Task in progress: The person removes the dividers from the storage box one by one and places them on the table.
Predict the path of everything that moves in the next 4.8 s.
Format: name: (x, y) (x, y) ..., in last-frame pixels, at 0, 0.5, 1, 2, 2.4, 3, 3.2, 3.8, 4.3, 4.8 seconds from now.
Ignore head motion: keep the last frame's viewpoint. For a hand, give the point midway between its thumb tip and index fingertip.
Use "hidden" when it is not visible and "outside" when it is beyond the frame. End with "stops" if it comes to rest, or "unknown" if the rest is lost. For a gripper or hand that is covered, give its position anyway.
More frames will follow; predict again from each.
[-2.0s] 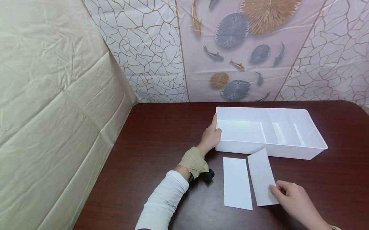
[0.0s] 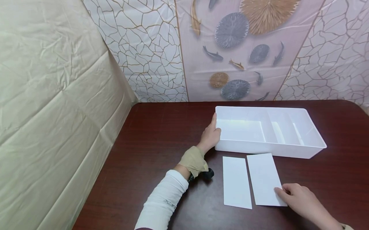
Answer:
right hand: (284, 193) (284, 193) (284, 193) (285, 194) (286, 194) (286, 193) (286, 192) (285, 187) (285, 185) (286, 175)

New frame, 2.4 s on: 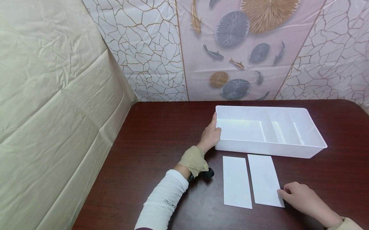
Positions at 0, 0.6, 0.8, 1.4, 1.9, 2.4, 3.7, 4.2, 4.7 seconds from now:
right hand: (286, 194) (286, 193) (286, 192) (286, 187) (285, 185) (287, 174) (288, 157) (290, 152) (291, 146)

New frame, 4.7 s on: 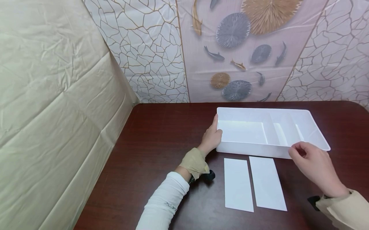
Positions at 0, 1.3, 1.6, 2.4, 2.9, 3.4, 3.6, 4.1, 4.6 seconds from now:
right hand: (293, 148) (289, 141) (287, 140) (283, 137) (281, 136) (279, 136) (279, 136) (281, 141) (282, 140)

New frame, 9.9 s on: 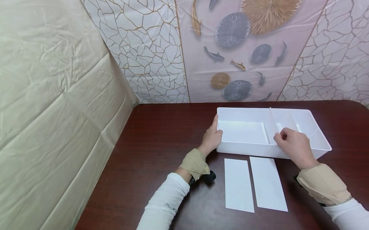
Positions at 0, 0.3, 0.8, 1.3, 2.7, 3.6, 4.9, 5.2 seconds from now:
right hand: (282, 138) (283, 140) (284, 140) (283, 139) (283, 137) (284, 134) (288, 132) (288, 131)

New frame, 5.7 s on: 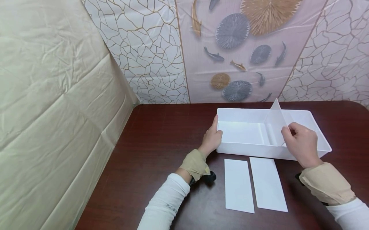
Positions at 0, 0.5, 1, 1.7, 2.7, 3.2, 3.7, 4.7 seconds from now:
white plastic divider: (278, 122) (279, 121) (280, 120) (283, 119) (286, 124) (287, 127) (288, 131) (288, 138)
right hand: (289, 131) (289, 130) (291, 129) (295, 129) (300, 134) (303, 138) (304, 143) (307, 150)

